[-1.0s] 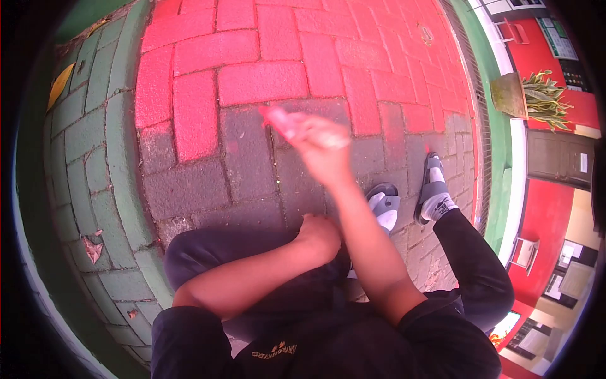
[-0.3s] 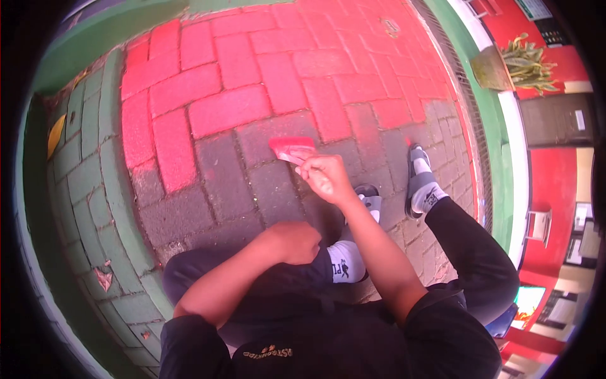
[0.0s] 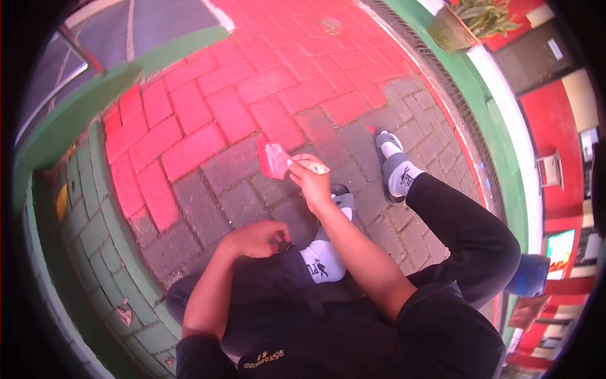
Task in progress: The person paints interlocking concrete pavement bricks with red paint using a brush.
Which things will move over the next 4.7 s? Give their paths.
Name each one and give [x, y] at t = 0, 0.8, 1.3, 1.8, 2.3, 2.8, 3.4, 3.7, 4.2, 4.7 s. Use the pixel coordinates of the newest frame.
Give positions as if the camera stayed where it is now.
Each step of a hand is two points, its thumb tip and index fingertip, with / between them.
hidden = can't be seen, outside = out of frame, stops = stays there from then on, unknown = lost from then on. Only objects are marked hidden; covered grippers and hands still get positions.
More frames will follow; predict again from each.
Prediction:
wooden-handled paintbrush with red bristles: [280, 161] [378, 148] [358, 121] [319, 108] [311, 130] [320, 111] [323, 125] [348, 126] [327, 137] [352, 123]
left hand: [282, 244]/[285, 242] [325, 203]/[319, 207] [328, 198]/[320, 199] [324, 200]/[320, 201] [321, 200]/[317, 201] [320, 195]/[316, 194] [321, 195]/[317, 194] [324, 196]/[321, 193] [322, 192]/[318, 190] [320, 190]/[317, 188]
right hand: [289, 163]/[294, 161] [388, 152]/[393, 152] [369, 122]/[373, 121] [320, 106]/[326, 98] [313, 123]/[320, 127] [325, 122]/[330, 124] [334, 125]/[341, 117] [349, 128]/[356, 126] [332, 135]/[341, 133] [354, 125]/[363, 122]

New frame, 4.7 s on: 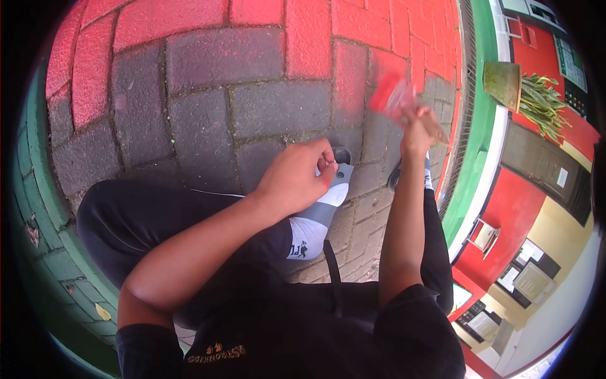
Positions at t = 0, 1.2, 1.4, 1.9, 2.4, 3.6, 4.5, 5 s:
wooden-handled paintbrush with red bristles: [401, 100] [360, 74] [356, 111] [384, 101] [311, 104] [346, 99] [395, 49] [204, 81]
left hand: [330, 166]/[326, 159] [293, 150]/[277, 113] [292, 151]/[275, 115] [292, 167]/[276, 130] [197, 58]/[175, 47] [179, 11]/[172, 26] [168, 22]/[164, 30] [107, 21]/[119, 25]
right hand: [402, 104]/[414, 110] [366, 94]/[364, 101] [359, 120]/[366, 129] [379, 106]/[388, 116] [326, 111]/[343, 118] [347, 111]/[340, 113] [393, 47]/[404, 60] [205, 86]/[233, 91]

